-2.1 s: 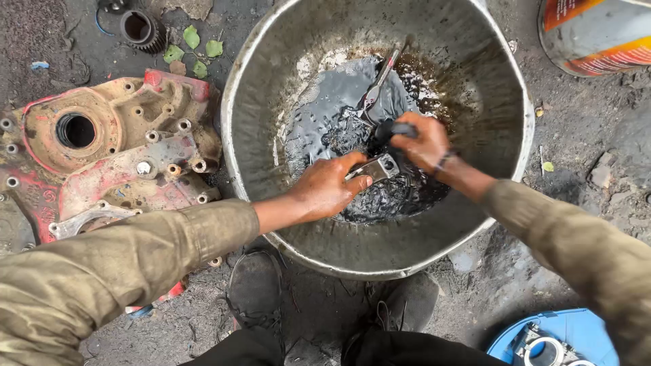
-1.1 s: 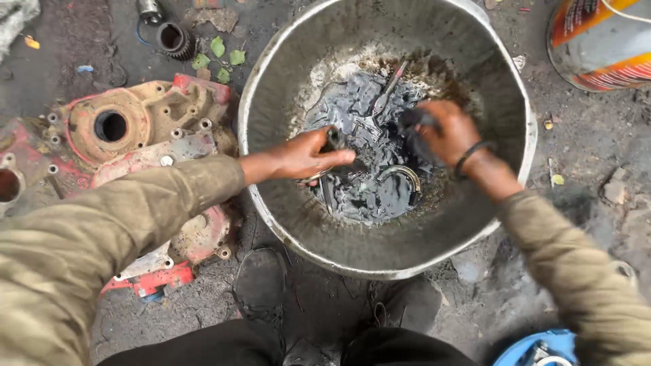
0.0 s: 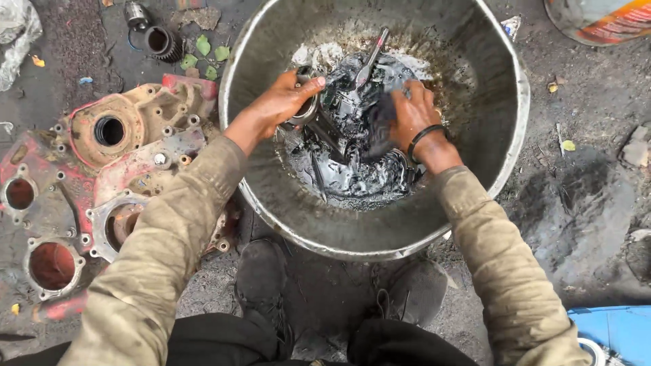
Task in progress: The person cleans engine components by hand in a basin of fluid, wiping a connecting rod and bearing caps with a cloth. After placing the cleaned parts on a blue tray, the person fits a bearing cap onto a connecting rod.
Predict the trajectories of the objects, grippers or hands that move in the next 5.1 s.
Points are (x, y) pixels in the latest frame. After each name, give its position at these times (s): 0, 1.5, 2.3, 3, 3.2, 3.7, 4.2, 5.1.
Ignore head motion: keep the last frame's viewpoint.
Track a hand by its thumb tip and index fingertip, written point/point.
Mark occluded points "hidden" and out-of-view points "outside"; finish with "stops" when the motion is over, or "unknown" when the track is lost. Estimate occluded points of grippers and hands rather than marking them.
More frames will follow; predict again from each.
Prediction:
steel connecting rod: (318, 124) (337, 124) (323, 117) (321, 115) (327, 119) (304, 109) (315, 132) (335, 145)
dark cloth rag: (380, 124) (401, 89) (345, 125) (347, 131) (377, 128) (325, 128) (376, 92) (358, 115)
left hand: (326, 80)/(314, 83) (321, 72)/(322, 78) (297, 94)/(307, 90) (292, 89)/(292, 93) (295, 82)/(297, 83) (309, 70)/(317, 80) (310, 135)/(299, 79) (345, 104)/(329, 98)
right hand: (388, 123)/(389, 94) (387, 130)/(391, 104) (342, 130)/(350, 114) (345, 143)/(340, 136) (375, 119)/(372, 109) (336, 121)/(337, 104) (372, 121)/(369, 102) (356, 136)/(356, 123)

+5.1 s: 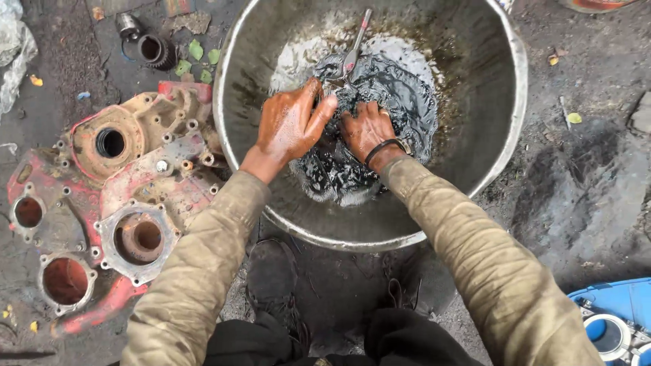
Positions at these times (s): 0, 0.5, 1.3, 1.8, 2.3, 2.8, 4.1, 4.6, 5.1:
steel connecting rod: (328, 140) (315, 138) (300, 110) (304, 105) (315, 118) (334, 121) (347, 76) (347, 70) (336, 79)
dark cloth rag: (351, 107) (362, 108) (327, 158) (359, 130) (398, 99) (351, 103) hidden hidden (395, 11)
left hand: (333, 98)/(317, 93) (308, 101)/(312, 108) (288, 56)/(291, 90) (272, 76)/(308, 92) (273, 86)/(320, 97) (339, 105)/(347, 102) (357, 81)/(356, 58) (362, 91)/(346, 43) (334, 38)/(348, 25)
right hand: (351, 128)/(349, 115) (357, 133)/(356, 112) (309, 144)/(320, 111) (374, 114)/(357, 81) (394, 122)/(400, 91) (335, 96)/(366, 65) unknown

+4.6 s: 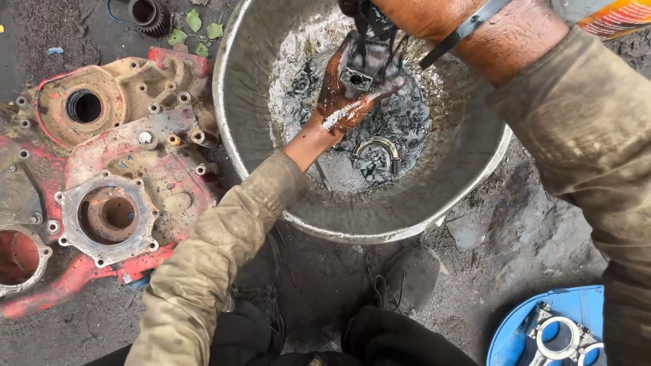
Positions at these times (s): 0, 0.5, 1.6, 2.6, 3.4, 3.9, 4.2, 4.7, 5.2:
steel connecting rod: (360, 69) (353, 76) (344, 100) (355, 103) (325, 84) (337, 82) (340, 91) (350, 89) (349, 74)
dark cloth rag: hidden (427, 15) (419, 70) (446, 60) (402, 120) (362, 124) (372, 111) (392, 95) (395, 97)
left hand: (374, 92)/(362, 42) (359, 34)/(371, 23) (371, 45)/(339, 41) (330, 31)/(361, 51) (271, 32)/(281, 59) (279, 45)/(298, 53) (249, 68)/(285, 76) (286, 53)/(305, 61) (278, 39)/(303, 49)

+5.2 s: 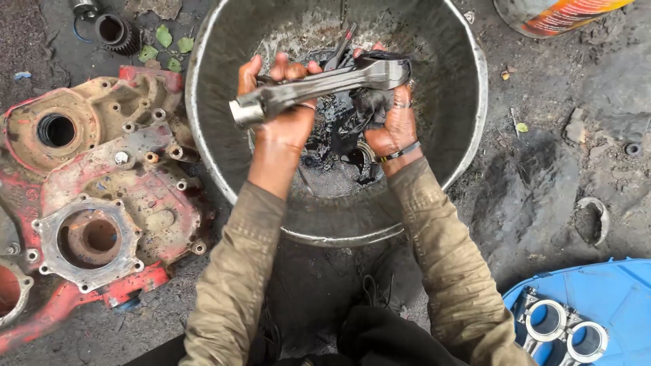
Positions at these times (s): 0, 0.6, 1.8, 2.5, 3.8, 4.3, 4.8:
steel connecting rod: (320, 86) (338, 116) (303, 115) (297, 133) (328, 139) (350, 165) (347, 156)
dark cloth rag: (368, 105) (374, 113) (375, 117) (360, 124) (371, 131) (351, 111) (334, 86)
left hand: (250, 58)/(274, 66) (311, 86)/(333, 92) (297, 68)/(297, 76) (289, 89)/(293, 98) (273, 95)/(329, 99) (293, 97)/(349, 91) (303, 108)/(341, 101)
right hand: (393, 65)/(382, 46) (366, 123)/(373, 82) (382, 136)/(372, 112) (365, 94)/(379, 92) (369, 117)/(369, 99) (346, 138)/(327, 113) (328, 110)/(309, 98)

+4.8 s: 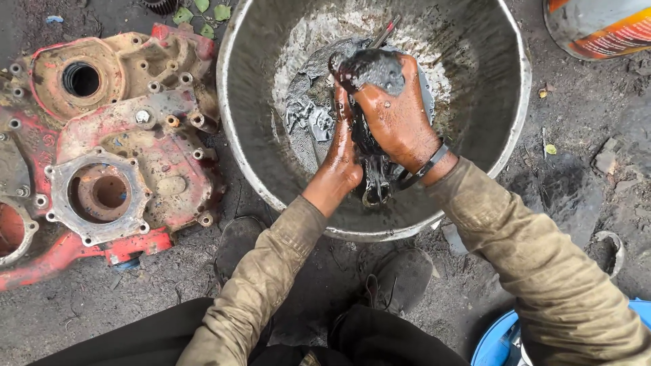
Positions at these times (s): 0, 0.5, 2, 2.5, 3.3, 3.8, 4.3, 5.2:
steel connecting rod: (370, 147) (369, 144) (370, 134) (365, 112) (363, 94) (375, 93) (366, 91) (351, 98)
dark cloth rag: (371, 73) (381, 74) (377, 72) (401, 121) (409, 48) (434, 84) (381, 145) (377, 157)
left hand: (336, 92)/(371, 91) (339, 89)/(376, 86) (359, 91)/(370, 86) (313, 75)/(340, 71) (349, 96)/(353, 61) (329, 76)/(370, 68) (302, 55)/(358, 48) (272, 38)/(349, 52)
right hand: (362, 96)/(344, 81) (374, 86)/(370, 62) (346, 73)/(360, 79) (395, 119)/(401, 113) (429, 87)/(433, 56) (435, 122)/(433, 77) (400, 154)/(390, 130) (383, 180)/(369, 143)

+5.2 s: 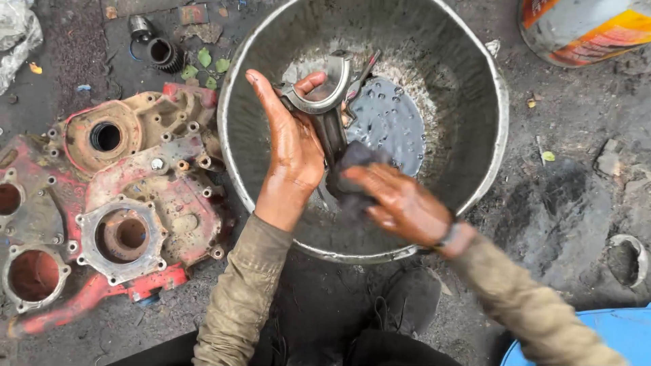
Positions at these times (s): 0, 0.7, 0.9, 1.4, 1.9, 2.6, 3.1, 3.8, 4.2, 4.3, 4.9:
steel connecting rod: (328, 122) (328, 120) (318, 141) (316, 128) (311, 100) (309, 126) (307, 124) (290, 130) (338, 121) (362, 123) (316, 107)
dark cloth rag: (356, 175) (373, 160) (379, 203) (366, 198) (352, 122) (400, 182) (403, 169) (356, 158) (387, 189) (424, 189) hidden
left hand: (246, 77)/(322, 80) (248, 82)/(319, 90) (230, 84)/(300, 98) (230, 88)/(327, 87) (273, 96)/(343, 85) (229, 88)/(308, 78) (217, 94)/(290, 74) (180, 152)/(271, 89) (241, 124)/(332, 95) (258, 121)/(340, 98) (296, 138)/(358, 133)
right hand: (366, 196)/(345, 163) (390, 174)/(389, 120) (409, 198)/(388, 161) (362, 193)/(362, 154) (357, 173)/(344, 118) (409, 201)/(386, 190) (411, 209)/(384, 177) (390, 183)/(376, 165) (365, 151)/(346, 148) (330, 143)/(314, 138) (314, 139)/(304, 124)

